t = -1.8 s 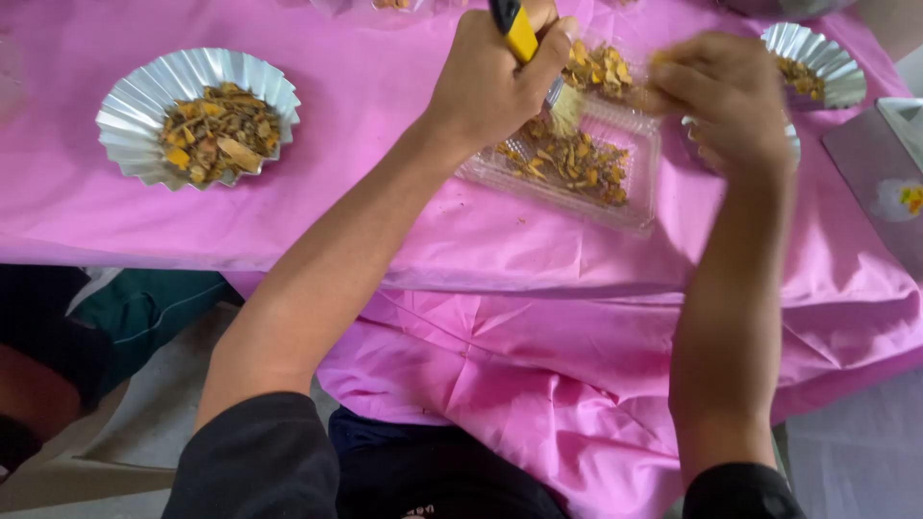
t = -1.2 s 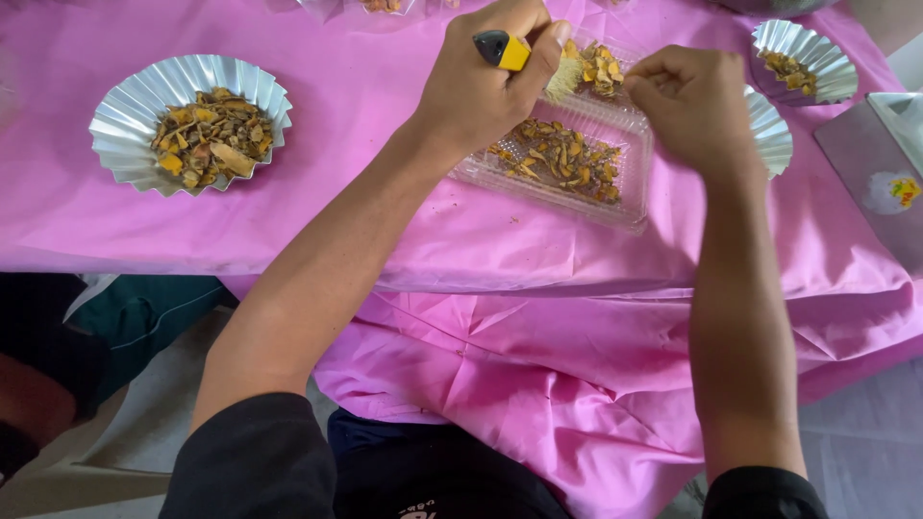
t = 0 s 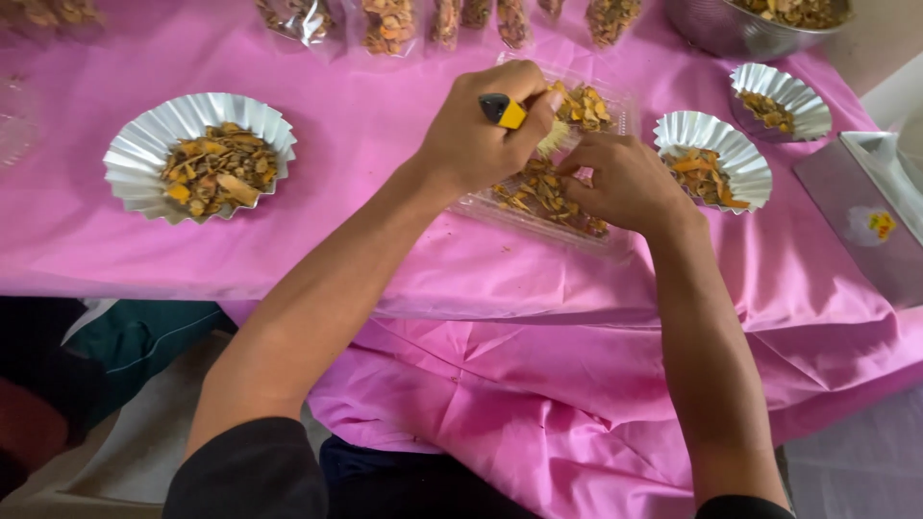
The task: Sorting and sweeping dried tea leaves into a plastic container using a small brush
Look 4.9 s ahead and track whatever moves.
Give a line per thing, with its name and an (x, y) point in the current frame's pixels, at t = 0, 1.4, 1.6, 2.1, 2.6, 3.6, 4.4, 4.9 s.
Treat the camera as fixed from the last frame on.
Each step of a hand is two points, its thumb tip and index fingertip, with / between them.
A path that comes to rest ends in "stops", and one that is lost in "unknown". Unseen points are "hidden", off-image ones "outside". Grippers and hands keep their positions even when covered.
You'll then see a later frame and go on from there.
small brush with yellow and black handle: (525, 121) (533, 131) (539, 133) (533, 125) (542, 123) (534, 115) (530, 119) (524, 106)
dried yellow-brown tea piece: hidden hidden hidden hidden hidden hidden (600, 142) (616, 117)
left hand: (550, 97)/(522, 122) (560, 107)/(541, 131) (578, 109)/(556, 128) (571, 101)/(544, 128) (582, 105)/(554, 126) (570, 92)/(547, 114) (566, 94)/(543, 117) (560, 87)/(561, 102)
right hand: (574, 180)/(556, 176) (603, 130)/(608, 133) (607, 131)/(611, 129) (606, 136)/(607, 136) (619, 134)/(613, 129) (617, 216)/(610, 216) (601, 135)/(604, 132) (608, 131)/(610, 124)

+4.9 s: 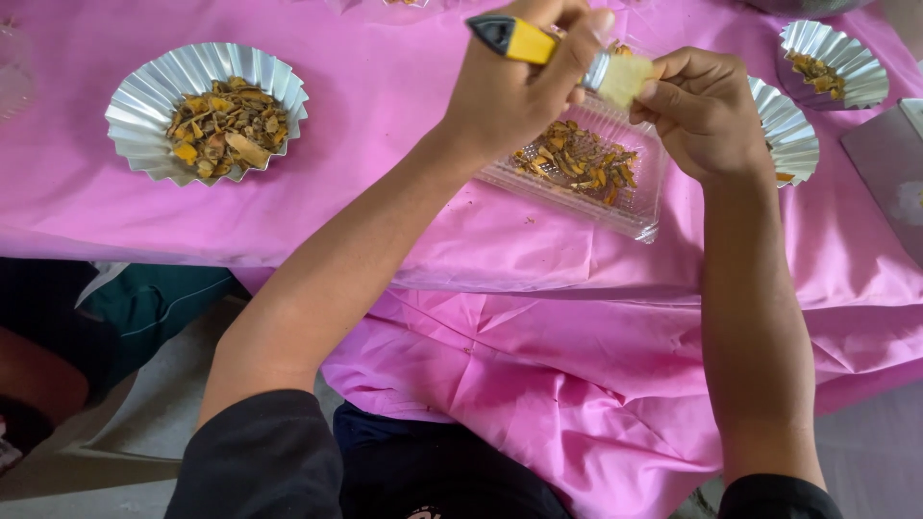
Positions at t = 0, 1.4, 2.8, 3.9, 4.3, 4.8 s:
small brush with yellow and black handle: (557, 55) (578, 88) (560, 73) (564, 76) (566, 76) (572, 87)
dried yellow-brown tea piece: (652, 74) (638, 84) (670, 81) hidden hidden hidden
left hand: (601, 30)/(599, 51) (615, 65)/(578, 86) (599, 42)/(575, 84) (604, 49)/(579, 65) (608, 49)/(577, 74) (605, 69)/(567, 86)
right hand: (641, 89)/(644, 81) (648, 81)/(648, 82) (672, 82)/(676, 82) (560, 127)/(573, 122) (599, 105)/(598, 102) (628, 75)/(625, 76)

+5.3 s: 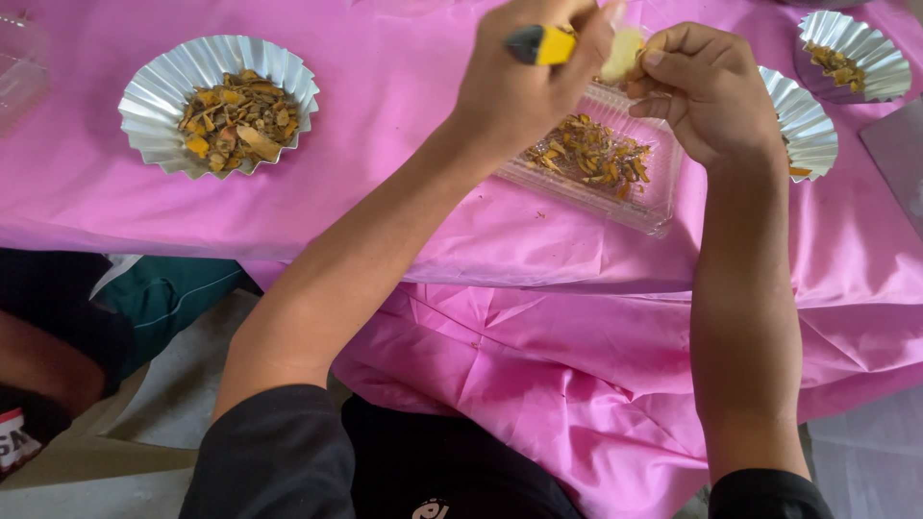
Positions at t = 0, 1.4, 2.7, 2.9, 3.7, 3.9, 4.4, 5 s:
small brush with yellow and black handle: (570, 49) (580, 64) (584, 60) (566, 50) (578, 70) (578, 68) (578, 69) (564, 65)
left hand: (608, 18)/(589, 58) (625, 40)/(589, 57) (616, 35)/(575, 66) (617, 17)/(596, 53) (617, 45)/(583, 65) (620, 42)/(579, 64) (621, 43)/(580, 69) (613, 31)/(559, 73)
right hand: (645, 59)/(644, 60) (583, 113)/(587, 119) (636, 56)/(643, 60) (633, 62)/(640, 70) (610, 113)/(612, 115) (601, 109)/(620, 121) (604, 113)/(621, 126) (614, 122)/(589, 116)

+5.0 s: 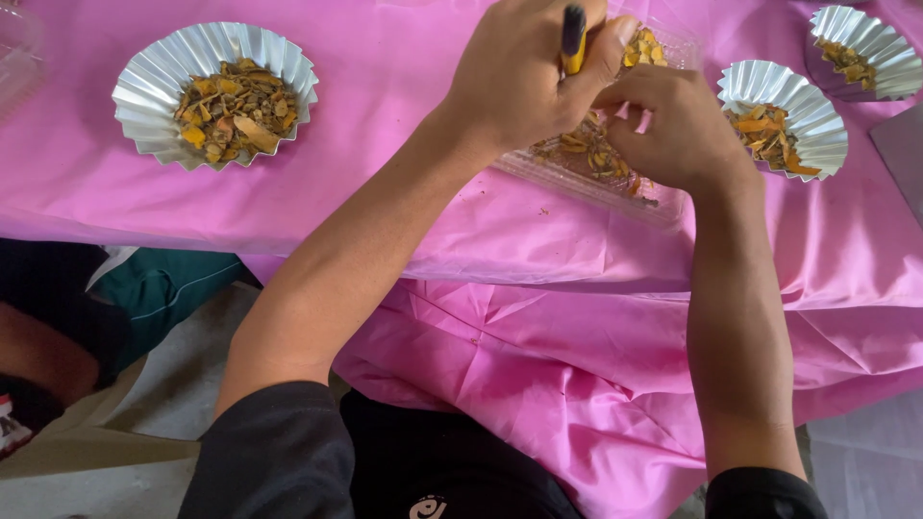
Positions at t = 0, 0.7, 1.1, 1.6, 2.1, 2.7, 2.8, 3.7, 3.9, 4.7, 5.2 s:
small brush with yellow and black handle: (573, 58) (587, 47) (608, 65) (595, 36) (608, 88) (607, 67) (609, 68) (602, 54) (603, 55) (596, 45) (600, 56)
left hand: (625, 22)/(567, 65) (630, 28)/(589, 78) (657, 66)/(598, 88) (638, 26)/(590, 74) (651, 95)/(625, 75) (643, 68)/(599, 74) (645, 74)/(605, 68) (643, 49)/(624, 35) (644, 45)/(615, 55) (636, 37)/(593, 58) (645, 37)/(615, 63)
right hand: (621, 118)/(596, 111) (631, 150)/(606, 112) (612, 151)/(605, 161) (641, 160)/(618, 126) (625, 160)/(613, 167) (631, 165)/(573, 128) (630, 166)/(580, 138) (617, 91)/(647, 104) (601, 86)/(597, 92) (596, 95)/(600, 111) (610, 70)/(610, 70)

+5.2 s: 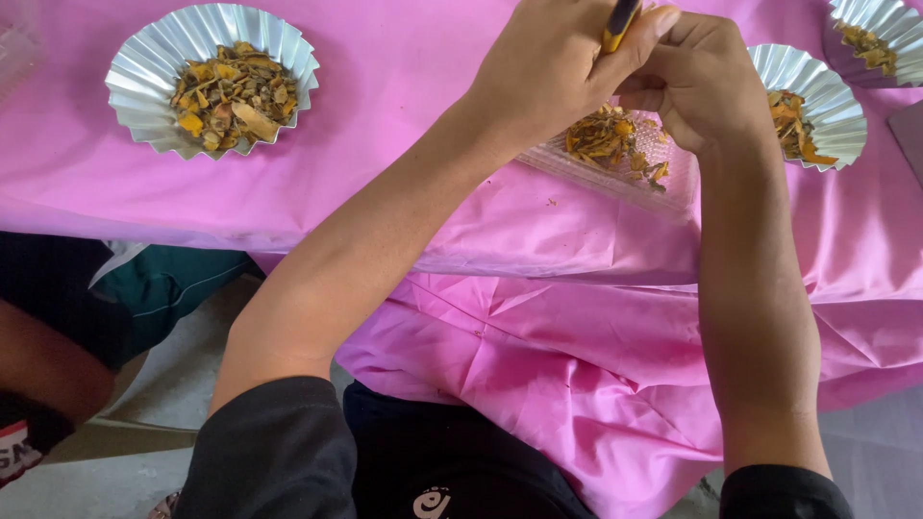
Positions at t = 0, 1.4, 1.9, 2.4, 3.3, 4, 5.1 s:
small brush with yellow and black handle: (611, 39) (603, 29) (598, 22) (602, 26) (614, 29) (600, 33) (605, 27)
dried orange tea piece: hidden hidden hidden hidden (661, 46) (682, 43) (684, 35)
left hand: (661, 18)/(627, 46) (646, 1)/(582, 59) outside/(590, 49) outside/(606, 50) (665, 2)/(609, 50) outside/(576, 67) outside/(632, 48)
right hand: (620, 55)/(620, 55) (812, 88)/(818, 85) (662, 111)/(649, 100) (630, 132)/(625, 130) (657, 50)/(664, 49) (690, 49)/(692, 30) (692, 42)/(700, 26)

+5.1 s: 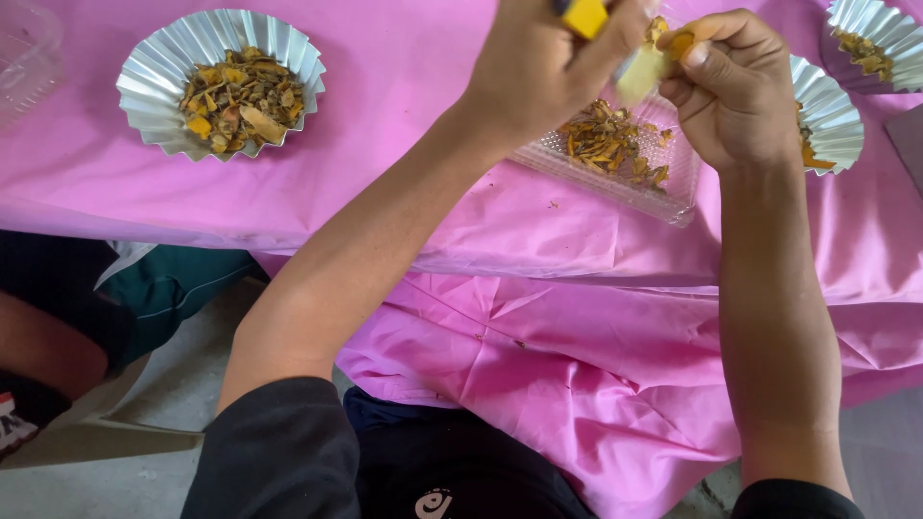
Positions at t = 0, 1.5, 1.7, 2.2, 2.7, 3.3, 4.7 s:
dried orange tea piece: (681, 45) (675, 46) (667, 50) (656, 47) (855, 71) hidden hidden
left hand: (638, 8)/(630, 58) (649, 15)/(616, 51) (664, 23)/(609, 58) (654, 28)/(598, 63) (648, 15)/(612, 55) (651, 17)/(599, 52) (659, 23)/(599, 51)
right hand: (688, 51)/(696, 36) (666, 47)/(662, 46) (668, 55)/(666, 42) (653, 53)/(658, 40) (861, 91)/(863, 66) (654, 166)/(637, 172) (637, 117)/(630, 120)

